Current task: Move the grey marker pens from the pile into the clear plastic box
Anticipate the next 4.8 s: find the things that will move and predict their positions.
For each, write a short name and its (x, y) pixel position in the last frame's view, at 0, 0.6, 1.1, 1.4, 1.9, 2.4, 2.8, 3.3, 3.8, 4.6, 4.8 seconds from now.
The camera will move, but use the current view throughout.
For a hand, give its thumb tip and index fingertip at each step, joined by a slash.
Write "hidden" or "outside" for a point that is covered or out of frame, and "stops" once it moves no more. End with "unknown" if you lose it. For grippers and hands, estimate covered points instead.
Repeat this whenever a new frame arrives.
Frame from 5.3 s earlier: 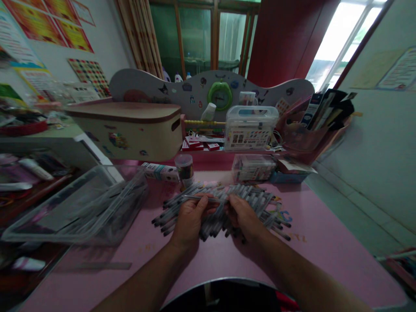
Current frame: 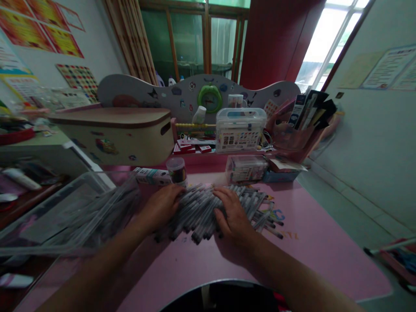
grey marker pen: hidden (209, 198) (208, 202) (208, 204) (208, 206) (201, 218) (200, 219) (203, 202) stops
left hand: (180, 198)/(187, 195) (209, 195)/(209, 187) (207, 196)/(212, 204) (206, 197)/(210, 205) (207, 198)/(211, 206) (208, 197)/(208, 195) (211, 205)/(212, 204) (209, 199)/(210, 200) stops
right hand: (218, 210)/(211, 192) (216, 205)/(211, 210) (212, 211)/(209, 221) (209, 211)/(201, 217) (208, 213)/(198, 218) (218, 198)/(219, 208) (219, 197)/(227, 211) (221, 194)/(227, 211) (219, 196)/(223, 210) (219, 198)/(223, 212) (221, 197)/(219, 203)

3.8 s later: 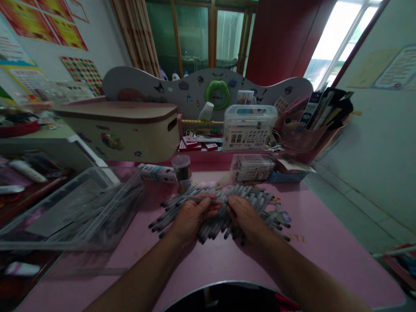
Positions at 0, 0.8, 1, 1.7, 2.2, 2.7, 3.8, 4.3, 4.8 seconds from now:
grey marker pen: (208, 200) (207, 199) (207, 199) (199, 194) (175, 187) (206, 216) (181, 195) hidden hidden
left hand: (213, 197)/(214, 198) (212, 198)/(213, 198) (213, 198)/(214, 198) (205, 191)/(207, 195) (175, 180)/(180, 185) (202, 192)/(206, 205) (188, 189)/(191, 187) unknown
right hand: (226, 195)/(229, 210) (225, 198)/(229, 212) (227, 197)/(225, 202) (227, 206)/(229, 202) (233, 197)/(239, 207) (226, 211)/(224, 205) (231, 204)/(225, 196) (229, 206)/(222, 204) (229, 207)/(222, 204)

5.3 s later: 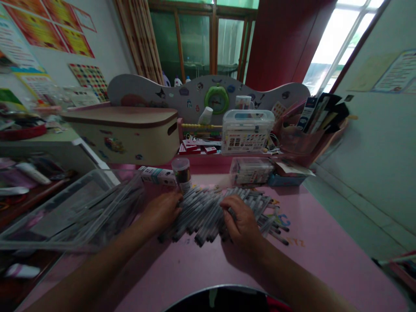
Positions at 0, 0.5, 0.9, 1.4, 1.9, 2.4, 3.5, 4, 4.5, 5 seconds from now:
grey marker pen: hidden hidden hidden (218, 191) (219, 198) (214, 199) stops
left hand: (179, 207)/(183, 204) (180, 208)/(185, 201) (183, 209)/(192, 199) (207, 199)/(210, 191) (223, 198)/(228, 197) (220, 198)/(224, 203) (219, 196)/(218, 202) (218, 197)/(218, 200) (219, 200)/(218, 204) (219, 201)/(217, 202)
right hand: (226, 211)/(219, 210) (226, 212)/(218, 209) (224, 212)/(217, 206) (222, 205)/(217, 209) (219, 208)/(216, 206) (217, 204)/(219, 214) (216, 209)/(219, 216) (216, 207)/(215, 211) (216, 209)/(216, 221) (216, 209)/(205, 205)

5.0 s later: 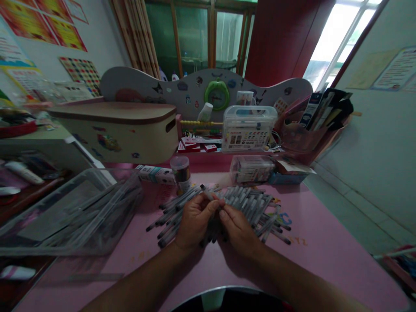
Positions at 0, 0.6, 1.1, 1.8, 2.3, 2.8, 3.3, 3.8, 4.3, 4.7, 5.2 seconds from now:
grey marker pen: (214, 202) (210, 195) (204, 223) (208, 199) (208, 199) (203, 194) (204, 195) (204, 195) (200, 193) (177, 187) (208, 218)
left hand: (221, 200)/(218, 202) (212, 191)/(212, 194) (220, 207)/(218, 206) (211, 193)/(212, 196) (212, 193)/(212, 197) (207, 189)/(209, 194) (209, 190)/(212, 195) (209, 190)/(211, 195) (203, 187)/(206, 193) (174, 179)/(181, 182) (205, 194)/(209, 204)
right hand: (217, 209)/(206, 205) (218, 207)/(212, 205) (228, 195)/(233, 213) (224, 201)/(228, 207) (223, 205)/(226, 203) (223, 201)/(225, 202) (225, 198)/(225, 203) (225, 197)/(226, 210) (229, 208)/(230, 202) (229, 202)/(237, 208) (222, 214)/(223, 212)

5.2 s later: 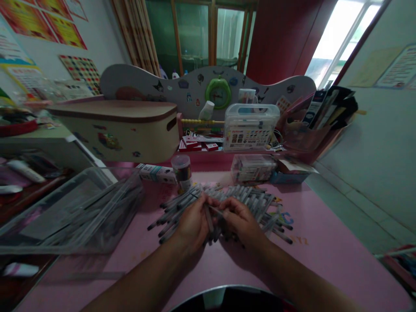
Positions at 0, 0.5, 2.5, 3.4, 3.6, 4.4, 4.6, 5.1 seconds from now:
grey marker pen: (209, 218) (217, 221) hidden hidden hidden hidden hidden hidden
left hand: (205, 193)/(210, 203) (217, 204)/(223, 202) unknown
right hand: (223, 213)/(224, 211) (225, 218)/(213, 204) (231, 205)/(223, 198) (230, 206)/(222, 199) (226, 207)/(221, 194) (219, 212)/(206, 201) (218, 213)/(204, 205) (224, 203)/(223, 207)

